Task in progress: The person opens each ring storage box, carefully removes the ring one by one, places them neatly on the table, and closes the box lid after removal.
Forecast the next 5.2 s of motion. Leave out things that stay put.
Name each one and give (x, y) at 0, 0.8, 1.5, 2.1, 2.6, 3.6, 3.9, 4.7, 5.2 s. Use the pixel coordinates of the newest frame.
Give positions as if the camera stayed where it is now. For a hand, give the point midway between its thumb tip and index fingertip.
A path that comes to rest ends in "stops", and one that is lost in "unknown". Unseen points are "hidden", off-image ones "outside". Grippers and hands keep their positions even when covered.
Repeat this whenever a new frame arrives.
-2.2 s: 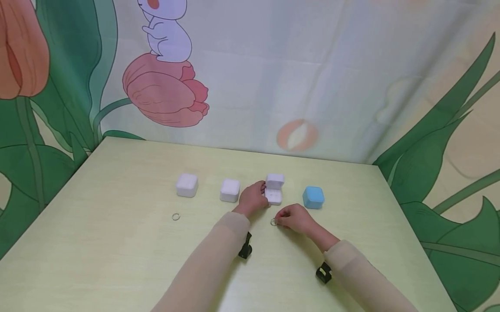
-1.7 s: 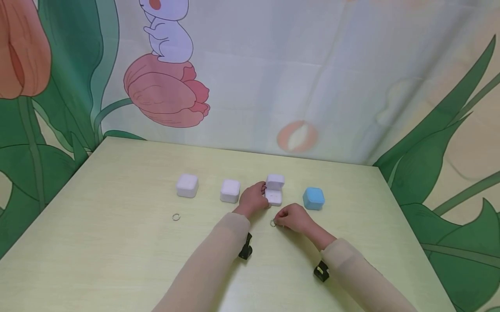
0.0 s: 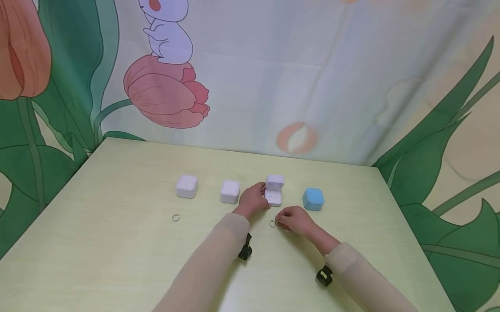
right hand: (268, 212) (277, 190) (277, 174) (274, 175) (272, 177) (272, 179) stops

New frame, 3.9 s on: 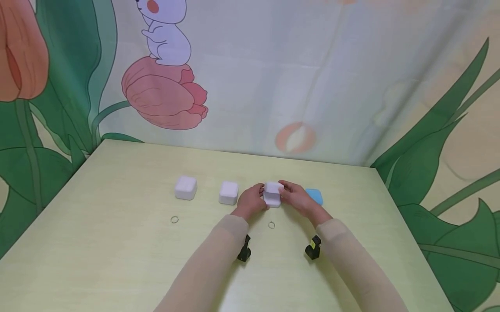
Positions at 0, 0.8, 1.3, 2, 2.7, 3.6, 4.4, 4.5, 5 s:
left hand: (259, 191) (259, 191) (259, 191) (259, 191) (258, 191) (258, 188) (256, 189) (256, 190) (260, 201)

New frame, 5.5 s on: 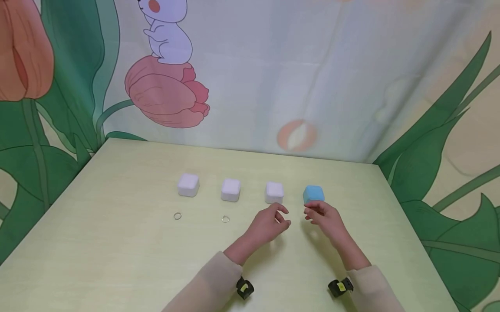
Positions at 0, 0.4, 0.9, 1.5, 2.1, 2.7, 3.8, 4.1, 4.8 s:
left hand: (279, 211) (292, 214) (297, 210) (295, 198) (296, 194) stops
right hand: (294, 202) (307, 201) (314, 193) (310, 190) stops

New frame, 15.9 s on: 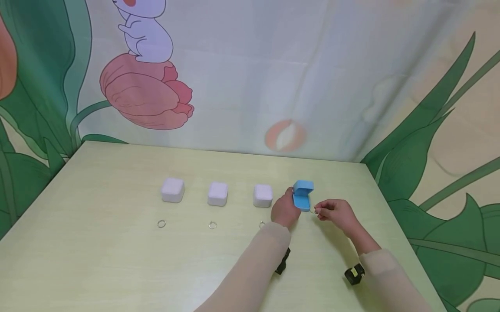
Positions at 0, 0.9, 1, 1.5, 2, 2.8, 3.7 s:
small silver ring: (312, 210) (311, 221) (310, 222) (307, 230) stops
right hand: (303, 203) (302, 213) (301, 214) (298, 219) stops

